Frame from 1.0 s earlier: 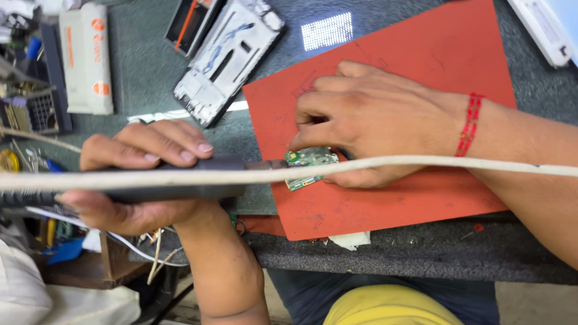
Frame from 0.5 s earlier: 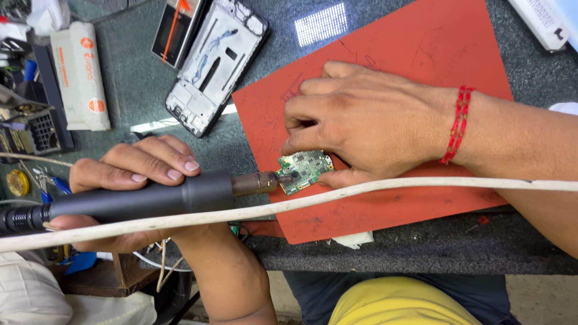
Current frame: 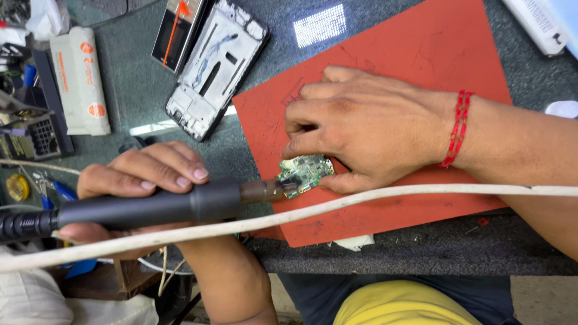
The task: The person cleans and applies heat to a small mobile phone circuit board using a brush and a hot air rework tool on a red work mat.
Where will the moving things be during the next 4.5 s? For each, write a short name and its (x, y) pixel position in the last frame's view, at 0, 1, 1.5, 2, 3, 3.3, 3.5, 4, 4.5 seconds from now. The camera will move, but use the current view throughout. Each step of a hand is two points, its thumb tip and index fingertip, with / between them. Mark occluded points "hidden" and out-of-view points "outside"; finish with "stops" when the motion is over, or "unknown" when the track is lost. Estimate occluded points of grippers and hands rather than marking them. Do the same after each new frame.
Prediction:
dark gray hot air rework gun: (157, 207) (145, 205) (150, 205) (154, 203) (156, 201) (153, 197) (163, 193) (159, 192) (157, 203)
left hand: (53, 234)/(139, 186) (41, 243)/(125, 182) (44, 239)/(136, 185) (44, 239)/(137, 184) (43, 242)/(135, 183) (37, 240)/(131, 178) (55, 241)/(141, 176) (58, 236)/(136, 173) (40, 234)/(140, 182)
right hand: (327, 189)/(297, 157) (328, 187)/(288, 155) (332, 187)/(290, 156) (334, 188)/(292, 157) (330, 187)/(291, 157) (330, 186)/(290, 155) (328, 187)/(279, 149) (328, 187)/(279, 148) (329, 185)/(286, 151)

